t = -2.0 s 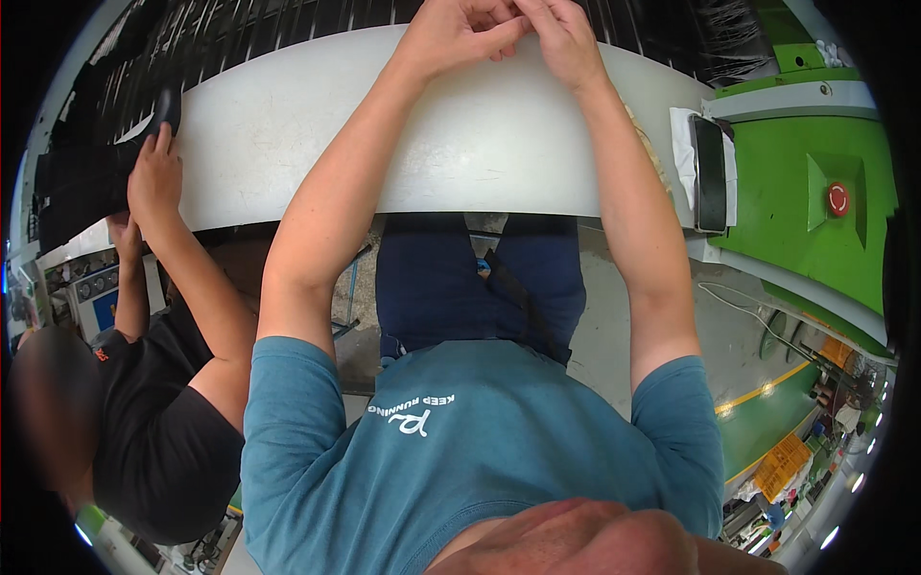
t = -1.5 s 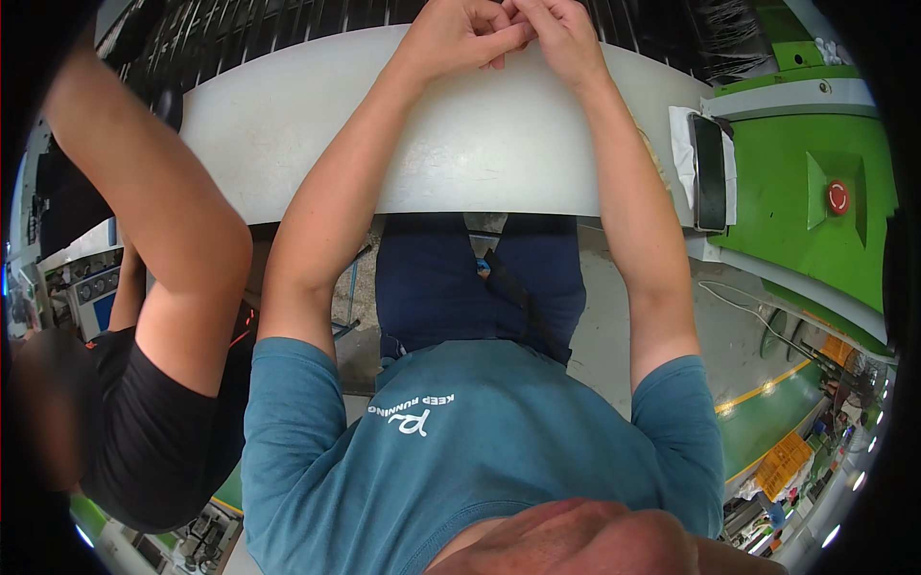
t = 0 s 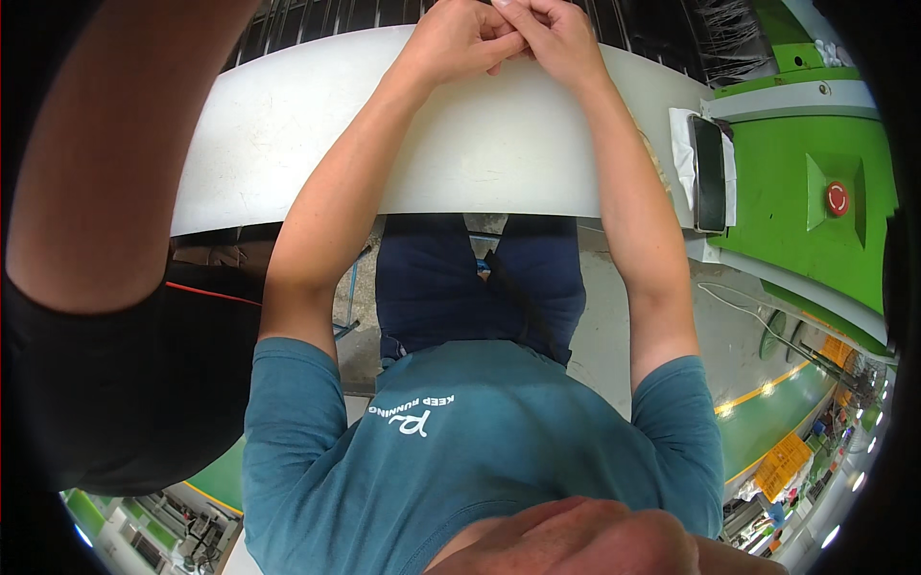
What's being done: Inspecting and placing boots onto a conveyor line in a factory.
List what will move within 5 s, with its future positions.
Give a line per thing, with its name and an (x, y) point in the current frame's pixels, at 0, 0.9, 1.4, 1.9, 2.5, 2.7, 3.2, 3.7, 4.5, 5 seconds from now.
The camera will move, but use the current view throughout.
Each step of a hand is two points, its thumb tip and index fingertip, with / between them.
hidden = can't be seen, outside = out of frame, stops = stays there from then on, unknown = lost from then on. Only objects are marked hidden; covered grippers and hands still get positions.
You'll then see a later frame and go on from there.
left hand: (524, 36)/(501, 52) (516, 38)/(498, 50) (516, 38)/(500, 50) (516, 35)/(499, 48) (515, 34)/(499, 47) (515, 35)/(499, 46) (516, 32)/(501, 44) (522, 34)/(505, 46) (494, 2)/outside outside
right hand: (498, 1)/(504, 23) (496, 1)/(498, 19) (500, 2)/(499, 17) (496, 0)/(499, 15) (497, 1)/(499, 14) (496, 0)/(498, 14) (498, 0)/(497, 12) (502, 3)/(502, 17) (497, 3)/outside outside

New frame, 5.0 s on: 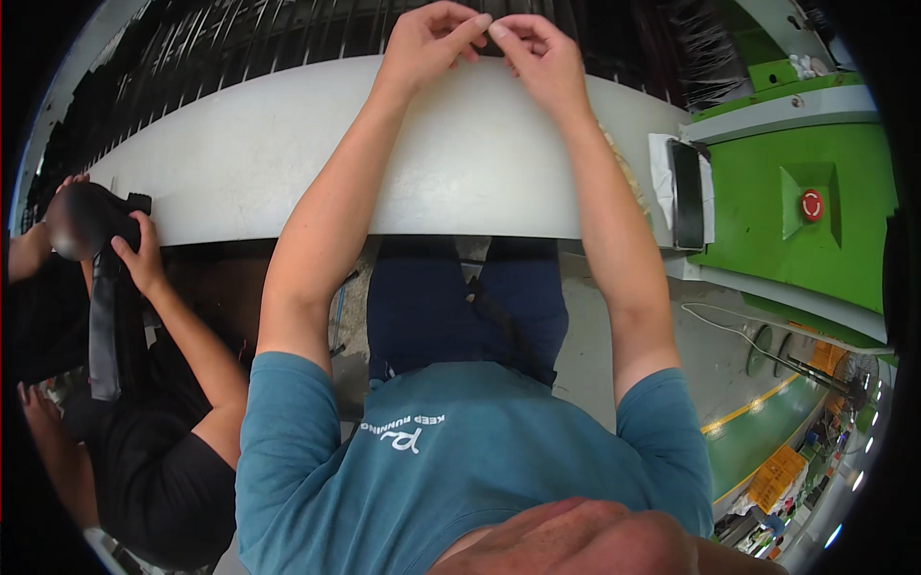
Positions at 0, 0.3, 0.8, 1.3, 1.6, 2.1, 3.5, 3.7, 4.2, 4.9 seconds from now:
left hand: (485, 18)/(483, 29) (481, 20)/(477, 29) (481, 19)/(477, 25) (490, 30)/(489, 31) (483, 20)/(484, 27) (486, 21)/(480, 28) (491, 34)/(484, 43) stops
right hand: (493, 31)/(500, 25) (494, 30)/(495, 33) (492, 28)/(490, 31) (496, 28)/(492, 35) (497, 28)/(492, 37) (496, 26)/(492, 40) stops

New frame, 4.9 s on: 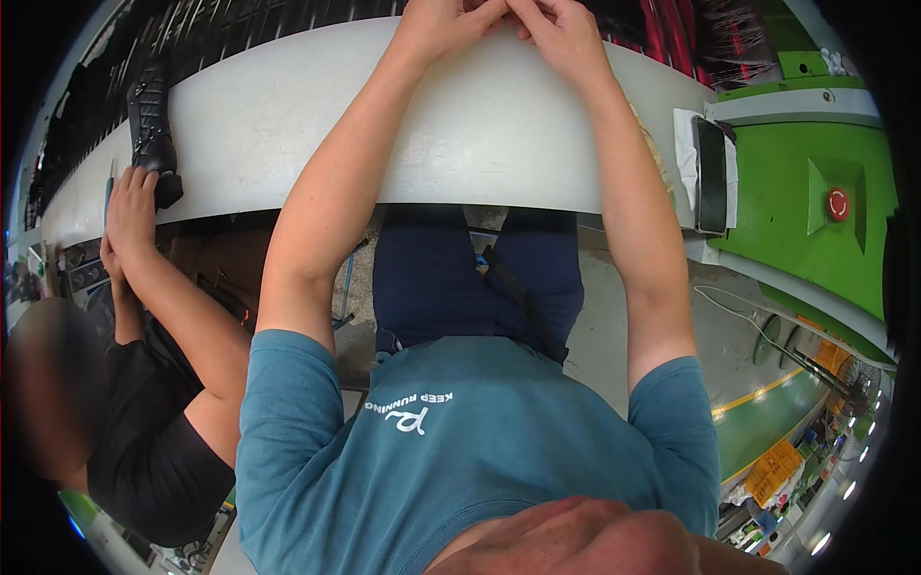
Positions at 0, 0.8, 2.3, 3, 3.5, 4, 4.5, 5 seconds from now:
left hand: outside/(495, 6) outside/(498, 8) outside outside outside/(506, 1) outside/(505, 2) (511, 1)/(507, 3) outside
right hand: outside/(510, 6) outside/(516, 6) outside outside outside outside outside outside

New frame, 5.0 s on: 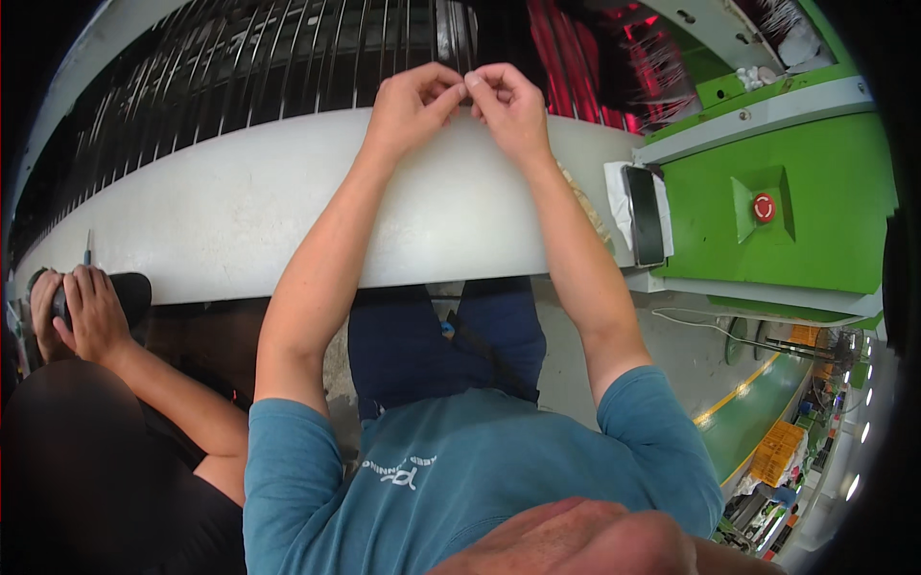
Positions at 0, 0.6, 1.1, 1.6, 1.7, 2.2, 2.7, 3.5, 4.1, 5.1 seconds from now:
tall black boot with buckles: hidden hidden hidden hidden hidden hidden hidden (485, 36) (498, 61) (479, 48)
left hand: (462, 89)/(460, 87) (469, 98)/(467, 96) (457, 89)/(456, 89) (717, 230)/(740, 188) (818, 446)/(872, 392) outside outside (791, 462)/(794, 438) outside unknown
right hand: (469, 80)/(470, 81) (479, 90)/(479, 92) (472, 89)/(475, 96) (466, 82)/(471, 88) (468, 84)/(473, 91) (461, 85)/(464, 91) (468, 84)/(470, 93) (468, 80)/(468, 90) (492, 97)/(502, 76) (548, 44)/(562, 77)

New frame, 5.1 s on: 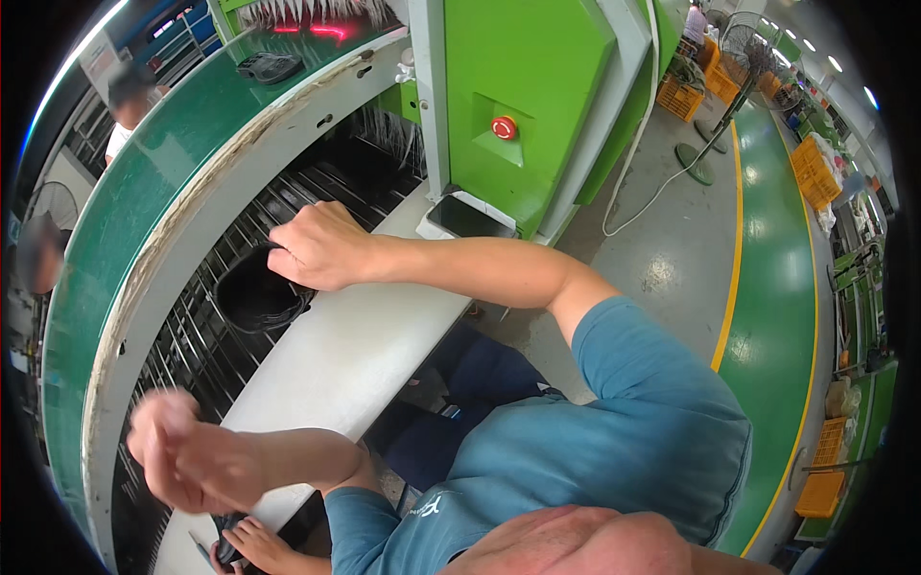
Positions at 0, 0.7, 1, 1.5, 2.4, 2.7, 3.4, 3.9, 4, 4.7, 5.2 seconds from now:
tall black boot with buckles: (263, 287) (374, 369) (356, 378) (344, 376) (400, 314) (399, 304) (410, 318) (443, 289) (459, 317) (437, 391) (433, 398)
black rubber boot sole: (269, 66) (269, 66) (269, 66) (269, 66) (194, 234) (184, 285) (313, 363) (310, 369) (308, 369) (286, 365) (284, 371)
left hand: (184, 467)/(149, 421) (332, 337)/(329, 310) (321, 349)/(317, 324) (319, 339)/(314, 324) (228, 72)/(214, 63) (89, 258)/(86, 247) (254, 343)/(263, 327) (234, 356)/(262, 324) (254, 348)/(266, 328) (328, 358)/(288, 333) (328, 359)/(286, 337)
right hand: (279, 252)/(306, 252) (336, 324)/(361, 343) (329, 312)/(347, 342) (394, 355)/(387, 345) (420, 359)/(403, 309) (416, 355)/(399, 312) (414, 352)/(395, 311) (403, 355)/(396, 335) (406, 367)/(397, 331) (407, 409)/(397, 351) (401, 411)/(395, 361)

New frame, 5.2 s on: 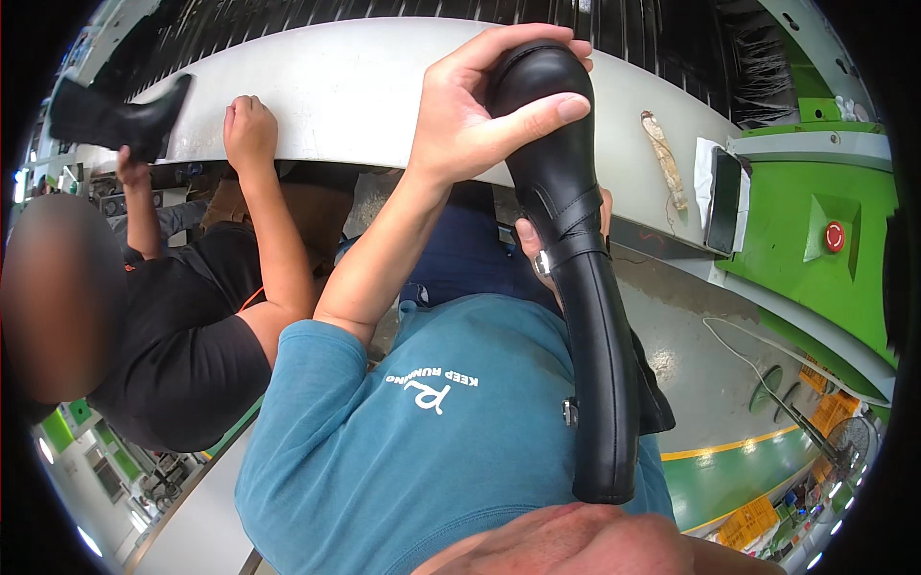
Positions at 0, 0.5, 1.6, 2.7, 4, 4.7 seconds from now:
tall black boot with buckles: (580, 266) (579, 264) (576, 268) (577, 297) (587, 284) (539, 127)
black rubber boot sole: (530, 50) (550, 49) (529, 56) (530, 99) (503, 155) (519, 213)
left hand: (583, 110)/(570, 35) (546, 60)/(566, 34) (581, 107)/(568, 45) (558, 165)/(554, 82) (486, 207)/(481, 149) (495, 228)/(483, 178)
right hand: (514, 213)/(573, 179) (514, 212)/(566, 176) (508, 219)/(574, 167) (552, 224)/(595, 193) (601, 218)/(599, 174) (600, 144)/(604, 120)

